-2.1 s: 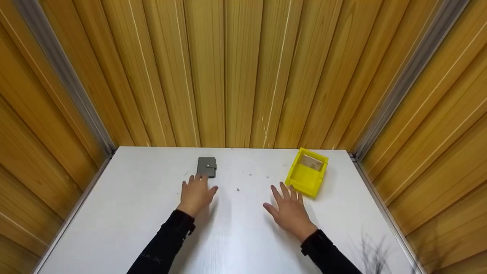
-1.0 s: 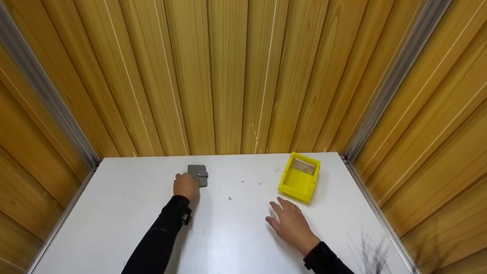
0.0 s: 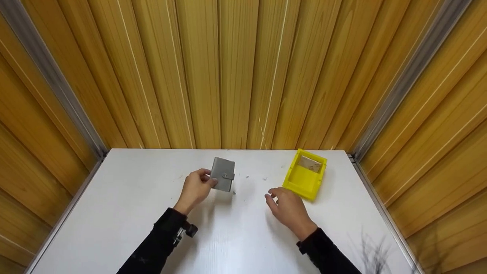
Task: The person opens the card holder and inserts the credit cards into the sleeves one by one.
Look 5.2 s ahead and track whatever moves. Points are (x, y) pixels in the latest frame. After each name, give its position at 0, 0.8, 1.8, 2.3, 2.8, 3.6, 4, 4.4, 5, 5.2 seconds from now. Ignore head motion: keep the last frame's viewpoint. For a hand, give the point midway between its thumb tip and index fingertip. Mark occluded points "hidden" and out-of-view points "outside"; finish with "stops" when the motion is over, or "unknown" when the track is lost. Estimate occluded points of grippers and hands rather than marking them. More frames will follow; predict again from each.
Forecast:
gray card holder: (223, 174) (238, 203) (240, 206) (239, 205) (240, 204) (239, 199) (239, 199) (239, 204) (243, 205) (244, 206)
left hand: (218, 180) (236, 213) (242, 216) (241, 215) (241, 213) (238, 208) (237, 208) (237, 212) (241, 212) (241, 213)
right hand: (271, 198) (248, 211) (254, 214) (251, 212) (252, 210) (265, 202) (268, 201) (265, 197) (260, 197) (259, 198)

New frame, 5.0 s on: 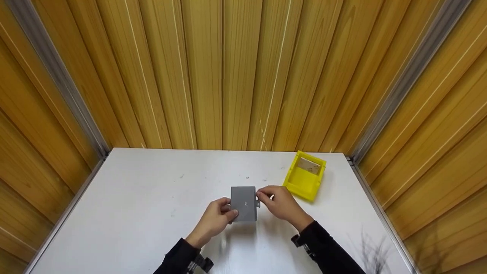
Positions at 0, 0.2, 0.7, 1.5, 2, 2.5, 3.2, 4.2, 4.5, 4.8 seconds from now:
gray card holder: (243, 204) (244, 206) (245, 205) (245, 208) (251, 208) (250, 211) (247, 211) (241, 220) (242, 224) (242, 224)
left hand: (241, 212) (241, 213) (242, 213) (242, 212) (238, 211) (233, 210) (235, 209) (230, 217) (229, 220) (226, 221)
right hand: (260, 197) (259, 198) (259, 199) (260, 203) (262, 205) (263, 205) (263, 203) (263, 215) stops

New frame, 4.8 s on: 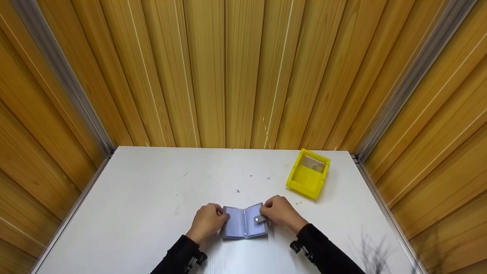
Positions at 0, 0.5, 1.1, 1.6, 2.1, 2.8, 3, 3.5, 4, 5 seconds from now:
right hand: (269, 216) (268, 217) (270, 219) (267, 211) (265, 215) (266, 215) (266, 215) (264, 212) (257, 208) (242, 209)

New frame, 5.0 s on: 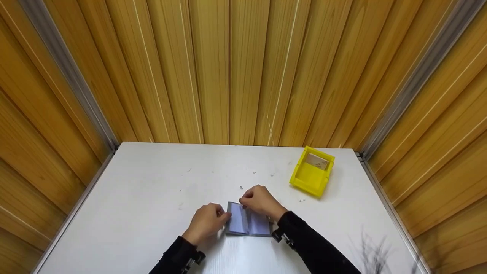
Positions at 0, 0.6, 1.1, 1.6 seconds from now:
right hand: (245, 206) (246, 206) (260, 206) (271, 213)

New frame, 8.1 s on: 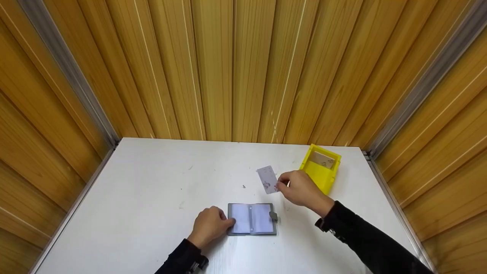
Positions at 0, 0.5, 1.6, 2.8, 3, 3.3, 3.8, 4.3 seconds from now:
pale patterned credit card: (268, 180) (258, 206) (256, 215) (253, 215) (253, 215) (252, 216) (247, 216) (243, 217)
right hand: (280, 189) (272, 214) (270, 222) (268, 221) (267, 222) (264, 223) (260, 224) (258, 225)

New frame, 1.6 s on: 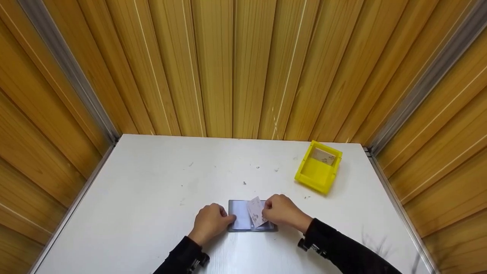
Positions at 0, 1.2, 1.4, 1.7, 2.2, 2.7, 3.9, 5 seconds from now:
pale patterned credit card: (256, 212) (254, 211) (254, 211) (252, 212) (248, 213) (244, 214) stops
right hand: (271, 218) (269, 218) (268, 218) (265, 219) (261, 221) (259, 221) (264, 209) (273, 208)

